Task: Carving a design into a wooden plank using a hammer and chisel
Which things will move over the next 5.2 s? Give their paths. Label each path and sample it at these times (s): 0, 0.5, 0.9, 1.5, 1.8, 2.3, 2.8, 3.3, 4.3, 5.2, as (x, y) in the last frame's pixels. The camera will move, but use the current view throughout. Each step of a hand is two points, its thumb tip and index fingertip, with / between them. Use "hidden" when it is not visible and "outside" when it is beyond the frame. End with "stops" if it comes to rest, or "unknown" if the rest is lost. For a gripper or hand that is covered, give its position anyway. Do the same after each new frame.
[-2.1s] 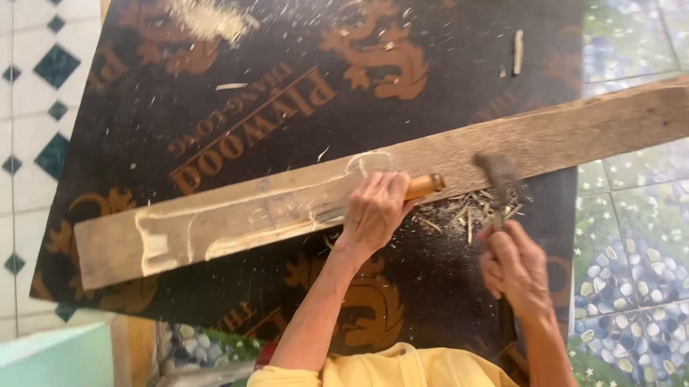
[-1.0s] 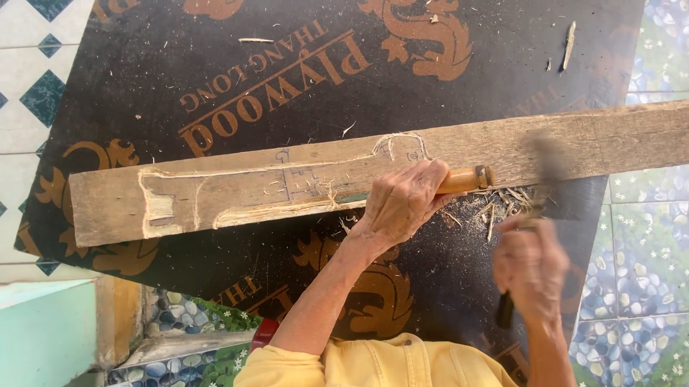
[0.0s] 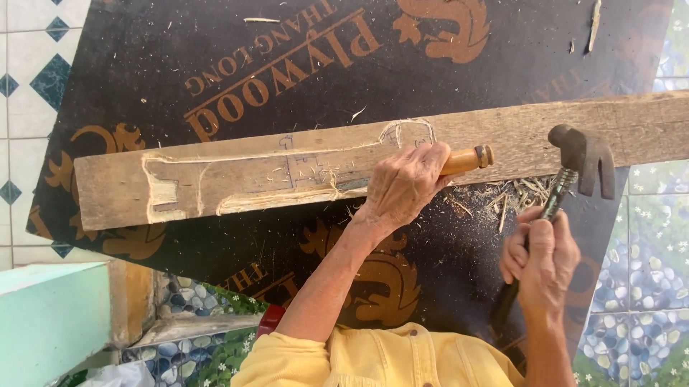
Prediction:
claw hammer with black grip: (550, 210) (504, 211) (510, 210) (497, 209) (512, 204) (509, 205) (527, 201) (495, 213) (491, 212) (521, 205)
wooden-handled chisel: (418, 171) (412, 170) (410, 170) (406, 169) (408, 168) (405, 167) (404, 167) (404, 168) stops
left hand: (457, 170)/(440, 160) (448, 168)/(434, 158) (445, 173)/(432, 162) (444, 167)/(428, 158) (445, 166)/(430, 156) (441, 169)/(427, 158) (440, 164)/(427, 151) (441, 168)/(425, 153) (432, 171)/(421, 161) (433, 165)/(419, 157)
right hand: (541, 221)/(521, 223) (499, 226)/(486, 230) (510, 218)/(487, 224) (493, 221)/(480, 227) (503, 214)/(489, 221) (510, 215)/(488, 221) (521, 209)/(504, 215) (492, 225)/(478, 235) (492, 221)/(474, 228) (515, 216)/(499, 224)

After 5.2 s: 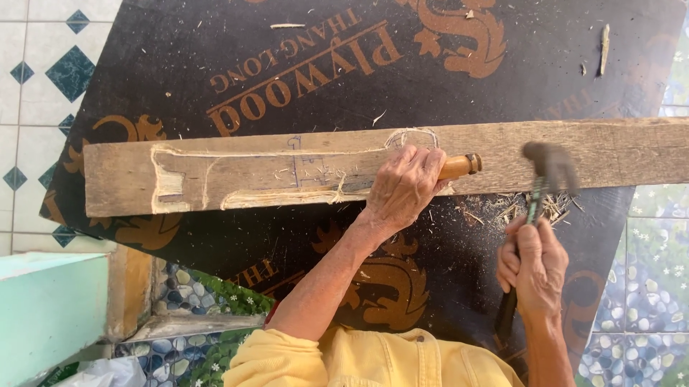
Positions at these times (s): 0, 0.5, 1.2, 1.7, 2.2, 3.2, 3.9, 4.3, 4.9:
claw hammer with black grip: (533, 217) (496, 220) (521, 207) (508, 204) (512, 206) (515, 204) (519, 207) (523, 196) (526, 178)
wooden-handled chisel: (413, 175) (413, 173) (413, 174) (417, 175) (416, 176) (357, 153) (288, 210) (301, 207) (288, 164)
left hand: (447, 174)/(434, 166) (445, 177)/(432, 166) (444, 170)/(434, 166) (444, 162)/(437, 164) (447, 167)/(436, 162) (391, 147)/(379, 140) (326, 213)/(322, 187) (329, 201)/(335, 189) (317, 158)/(311, 153)
right hand: (526, 228)/(510, 235) (492, 228)/(475, 236) (513, 213)/(498, 220) (503, 211)/(488, 216) (506, 211)/(493, 211) (505, 209)/(502, 203) (503, 210)/(508, 207) (512, 198)/(524, 209) (518, 180)/(522, 185)

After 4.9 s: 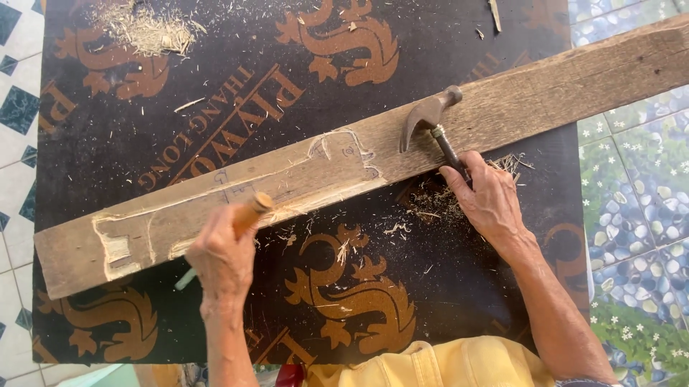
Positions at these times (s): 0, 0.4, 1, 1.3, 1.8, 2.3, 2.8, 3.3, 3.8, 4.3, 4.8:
claw hammer with black grip: (454, 162) (459, 174) (467, 159) (468, 158) (467, 155) (468, 151) (465, 150) (464, 152) (465, 151) (465, 154) (462, 169)
wooden-handled chisel: (227, 236) (165, 216) (177, 228) (192, 226) (244, 205) (206, 231) (179, 246) (227, 233) (241, 226) (228, 220) (232, 208)
left hand: (254, 219)/(245, 217) (202, 188)/(179, 188) (210, 199)/(189, 196) (223, 197)/(205, 194) (294, 192)/(268, 179) (241, 223)/(204, 205) (187, 260)/(166, 225) (285, 228)/(264, 205) (284, 217)/(268, 212) (275, 199)/(251, 204) (261, 186)/(249, 181)
right hand: (446, 168)/(455, 168) (456, 192)/(464, 184) (464, 170)/(464, 170) (462, 172)/(460, 171) (461, 170)/(459, 170) (462, 170)/(460, 169) (461, 169)/(459, 173) (459, 168)/(458, 170) (460, 168)/(459, 168) (463, 174)/(476, 161) (310, 222)/(304, 206)

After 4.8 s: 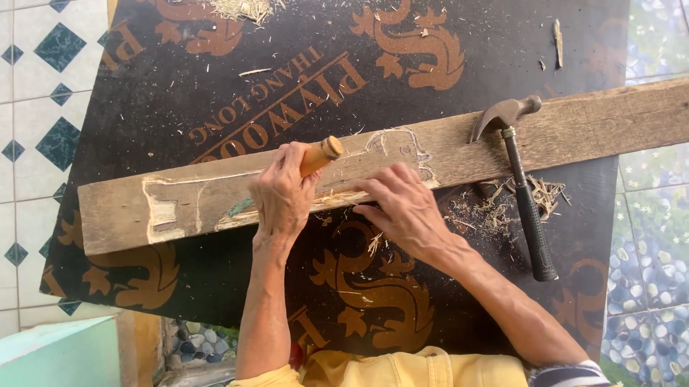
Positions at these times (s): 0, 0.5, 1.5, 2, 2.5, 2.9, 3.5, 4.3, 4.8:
wooden-handled chisel: (289, 177) (286, 178) (285, 176) (282, 175) (279, 166) (278, 162) (352, 198) (417, 200) (407, 190)
left hand: (320, 162)/(312, 155) (320, 161)/(313, 156) (316, 158)/(309, 154) (315, 157)/(306, 153) (316, 148)/(301, 146) (311, 148)/(294, 145) (378, 183)/(377, 179) (448, 194)/(442, 191) (449, 187)/(433, 179)
right hand: (360, 207)/(358, 190) (346, 202)/(347, 196) (354, 189)/(355, 189) (330, 198)/(338, 195) (356, 202)/(359, 172) (359, 210)/(361, 135) (462, 229)/(476, 187) (491, 231)/(506, 202) (521, 206)/(533, 185)

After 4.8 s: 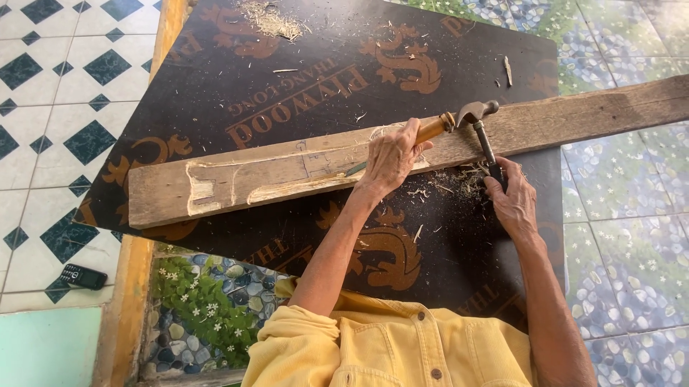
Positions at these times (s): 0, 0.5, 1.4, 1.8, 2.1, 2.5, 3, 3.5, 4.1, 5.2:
claw hammer with black grip: (490, 157) (511, 165) (490, 158) (476, 164) (482, 164) (495, 161) (473, 169) (461, 177) (482, 169) (455, 177)
wooden-handled chisel: (399, 147) (394, 148) (392, 148) (391, 147) (390, 151) (388, 154) (387, 154) (387, 153) (384, 155) (381, 156)
left hand: (431, 143)/(419, 138) (426, 143)/(411, 139) (422, 144)/(408, 139) (419, 143)/(409, 139) (418, 145)/(406, 142) (419, 147)/(406, 145) (417, 148)/(405, 147) (417, 148)/(403, 146) (413, 149)/(400, 147) (408, 146)/(398, 146)
right hand: (487, 174)/(496, 159) (510, 166)/(497, 168) (490, 164)/(476, 160) (477, 167)/(462, 165) (478, 171)/(465, 169) (495, 168)/(480, 163) (475, 172)/(459, 171) (457, 179)/(445, 181) (483, 173)/(468, 171) (455, 181)/(443, 182)

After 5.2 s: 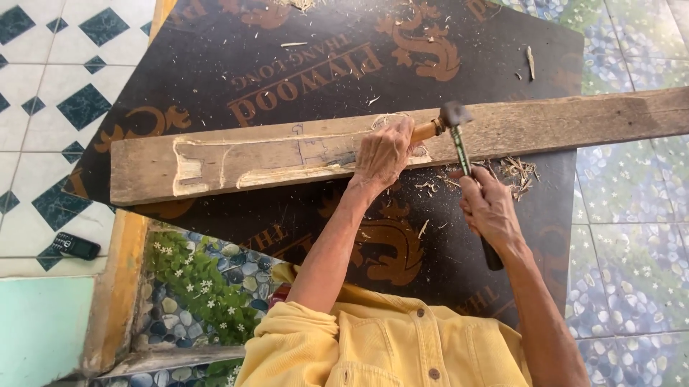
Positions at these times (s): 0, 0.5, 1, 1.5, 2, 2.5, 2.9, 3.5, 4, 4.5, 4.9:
claw hammer with black grip: (467, 174) (471, 178) (483, 175) (497, 165) (494, 164) (469, 184) (470, 186) (521, 176) (496, 170) (499, 172) (491, 173)
left hand: (419, 137)/(408, 136) (420, 144)/(408, 140) (419, 143)/(405, 138) (416, 143)/(404, 136) (411, 143)/(402, 137) (415, 143)/(394, 139) (410, 144)/(389, 141) (421, 139)/(405, 143) (413, 138)/(398, 140) stops
right hand: (467, 178)/(454, 178) (470, 182)/(458, 181) (485, 182)/(470, 180) (496, 170)/(481, 168) (497, 166)/(480, 167) (468, 185)/(453, 184) (468, 186)/(456, 190) (518, 175)/(506, 161) (496, 171)/(481, 169) (495, 174)/(480, 170) (487, 175)/(473, 171)

